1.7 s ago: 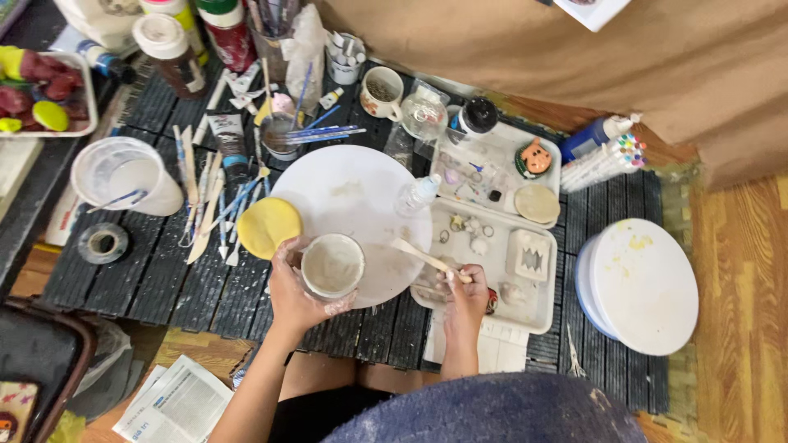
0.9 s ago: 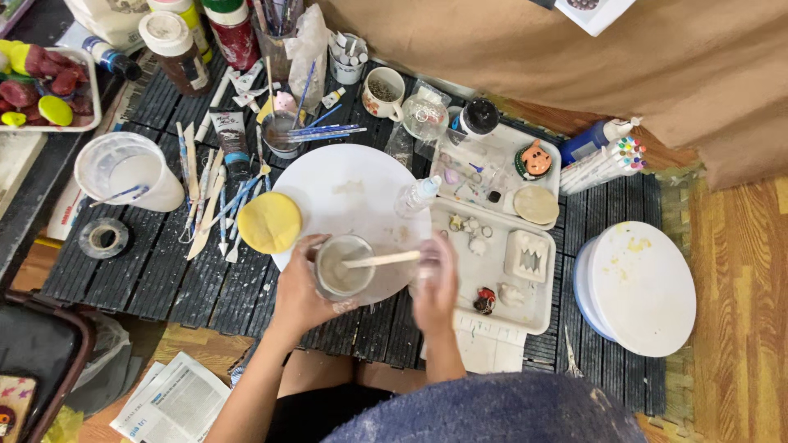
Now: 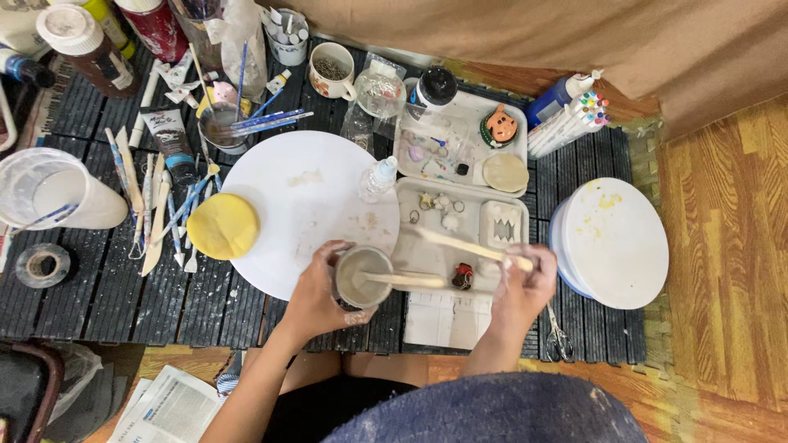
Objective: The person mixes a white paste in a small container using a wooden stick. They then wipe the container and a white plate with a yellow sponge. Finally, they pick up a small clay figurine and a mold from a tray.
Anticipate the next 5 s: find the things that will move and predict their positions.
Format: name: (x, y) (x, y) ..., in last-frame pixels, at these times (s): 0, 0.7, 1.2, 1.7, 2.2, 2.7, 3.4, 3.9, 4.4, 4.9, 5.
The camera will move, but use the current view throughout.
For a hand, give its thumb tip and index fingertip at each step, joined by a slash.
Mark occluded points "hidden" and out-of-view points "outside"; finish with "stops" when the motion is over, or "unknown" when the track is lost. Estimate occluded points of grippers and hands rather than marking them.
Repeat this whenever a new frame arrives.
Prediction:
small cup of white paste: (363, 276) (266, 286) (104, 296) (102, 283) stops
flat wooden stick: (404, 281) (293, 252) (91, 256) (92, 245) stops
wooden modeling spatula: (470, 247) (308, 281) (129, 265) (117, 248) stops
small clear spray bottle: (378, 180) (378, 180) (378, 180) (378, 180) (378, 180) (397, 141) (361, 115) (352, 122) stops
left hand: (374, 308)/(343, 240) (286, 326)/(231, 253) (144, 297)/(40, 300) (137, 280)/(14, 295) (280, 252)/(234, 213) (308, 257)/(300, 233) (313, 233)/(311, 221) (221, 243)/(213, 224) (87, 311)/(67, 296) (265, 278)/(254, 256) (275, 273)/(266, 253)
right hand: (507, 254)/(524, 249) (407, 234)/(397, 229) (241, 259)/(217, 252) (304, 229)/(298, 225) (400, 221)/(425, 204) (393, 147)/(412, 123) (347, 127)/(367, 103) (357, 126)/(384, 97) (100, 292)/(82, 290) (300, 233)/(294, 215) (299, 237)/(293, 219)

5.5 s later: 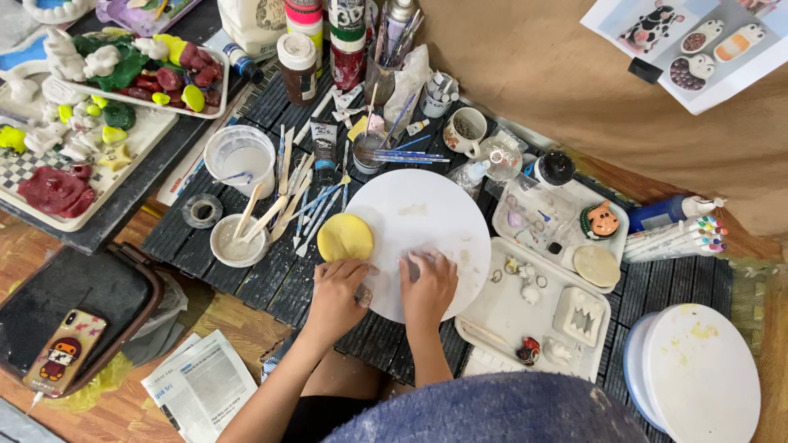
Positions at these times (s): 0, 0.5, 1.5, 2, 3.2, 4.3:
left hand: (365, 290)/(371, 270) (367, 295)/(376, 280) (217, 265)/(219, 256) (468, 302)/(464, 241) (519, 368)/(529, 354) (492, 322)/(498, 309)
right hand: (401, 261)/(413, 256) (406, 259)/(410, 256) (245, 247)/(238, 230) (485, 290)/(417, 260) (582, 384)/(556, 337) (551, 365)/(571, 358)

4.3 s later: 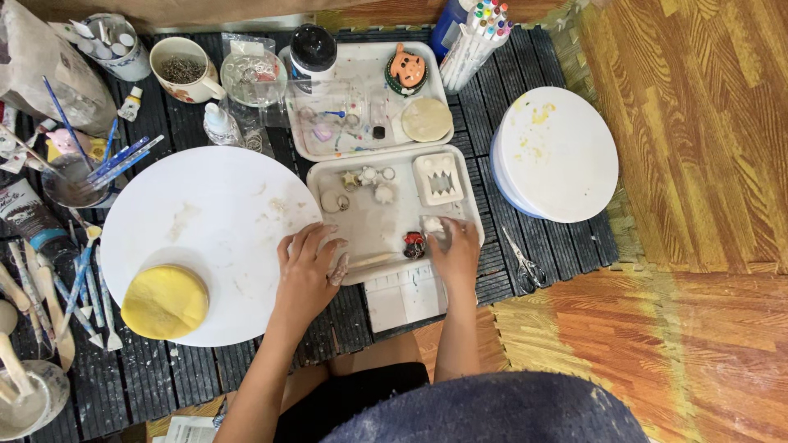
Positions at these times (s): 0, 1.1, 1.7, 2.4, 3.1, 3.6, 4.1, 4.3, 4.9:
white round turntable plate: (212, 246) (212, 246) (212, 246) (212, 246) (212, 246) (218, 263) stops
small white clay figurine: (433, 226) (437, 220) (414, 212) (222, 251) (216, 263) stops
square clay mold with toothed opening: (438, 178) (438, 178) (438, 178) (438, 178) (434, 186) (446, 187) (382, 243) (367, 256) (310, 292)
left hand: (344, 260)/(340, 244) (343, 259)/(337, 245) (336, 290)/(338, 279) (200, 372)/(192, 364) (261, 352)/(251, 337) (239, 343)/(223, 330) (218, 338)/(199, 328) (214, 341)/(195, 330) (278, 346)/(260, 333)
right hand: (430, 238)/(442, 220) (432, 234)/(449, 212) (406, 223)/(415, 191) (227, 268)/(198, 231) (418, 213)/(457, 172) (435, 202)/(468, 168) (417, 248)/(376, 225) (404, 261)/(358, 233) (321, 326)/(307, 263)

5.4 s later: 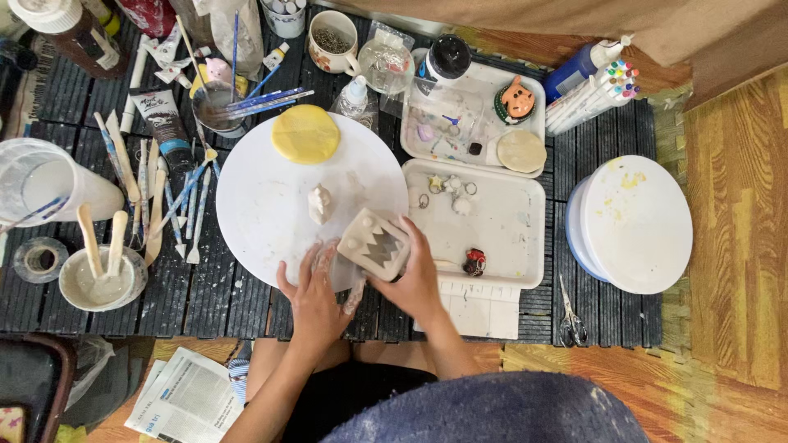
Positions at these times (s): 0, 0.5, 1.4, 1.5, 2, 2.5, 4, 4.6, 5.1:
round yellow sponge: (305, 134) (305, 134) (305, 134) (305, 134) (305, 134) (305, 134) (305, 134) (281, 148) (175, 266)
small white clay figurine: (320, 204) (320, 204) (320, 204) (320, 204) (320, 204) (328, 219) (439, 226) hidden hidden
square clay mold with toothed opening: (374, 245) (359, 260) (350, 266) (350, 266) (350, 266) (350, 266) (508, 221) (501, 227) (501, 227)
left hand: (361, 282)/(330, 246) (378, 298)/(321, 241) (504, 324)/(516, 270) (521, 327)/(545, 278) (528, 270)/(551, 247) (350, 231)/(337, 191) (430, 242)/(443, 203) (251, 262)/(233, 239) (210, 258)/(161, 236)
right hand: (367, 272)/(402, 216) (367, 316)/(402, 239) (513, 260)/(483, 212) (540, 267)/(525, 214) (538, 270)/(522, 240) (422, 259)/(439, 232) (485, 237)/(535, 199) (337, 149)/(334, 132) (362, 113)/(402, 73)

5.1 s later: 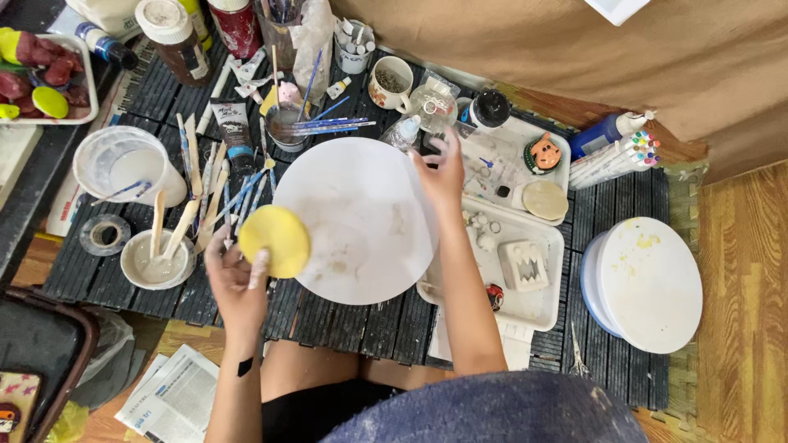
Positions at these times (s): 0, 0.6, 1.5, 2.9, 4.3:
small clear spray bottle: (401, 133) (471, 191) (409, 235) (430, 124) (431, 144)
round yellow sponge: (273, 241) (242, 238) (238, 237) (244, 237) (414, 184)
left hand: (265, 254)/(228, 228) (238, 255)/(195, 253) (232, 252)/(192, 248) (237, 249)/(196, 244) (341, 270)/(305, 221)
right hand: (410, 149)/(447, 122) (457, 181)/(476, 146) (408, 250)/(389, 219) (422, 107)/(440, 81) (418, 192)/(414, 177)

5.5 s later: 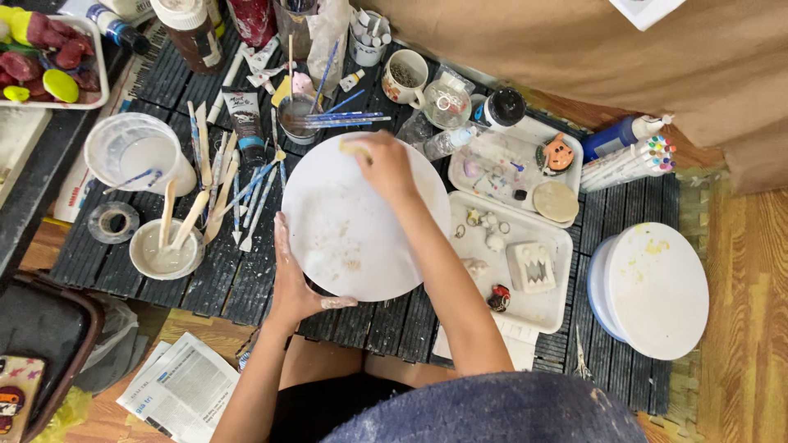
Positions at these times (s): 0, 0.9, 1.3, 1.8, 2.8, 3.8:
round yellow sponge: (355, 148) (354, 179) (310, 238) (406, 271) (377, 288) (425, 256)
left hand: (355, 305)/(279, 220) (352, 305)/(273, 215) (348, 306)/(259, 222) (353, 307)/(280, 219) (355, 306)/(304, 226) (351, 300)/(299, 235)
right hand: (354, 156)/(342, 148) (355, 182)/(346, 170) (327, 238)/(308, 238) (422, 270)/(407, 272) (389, 286)/(379, 284) (435, 266)/(427, 258)

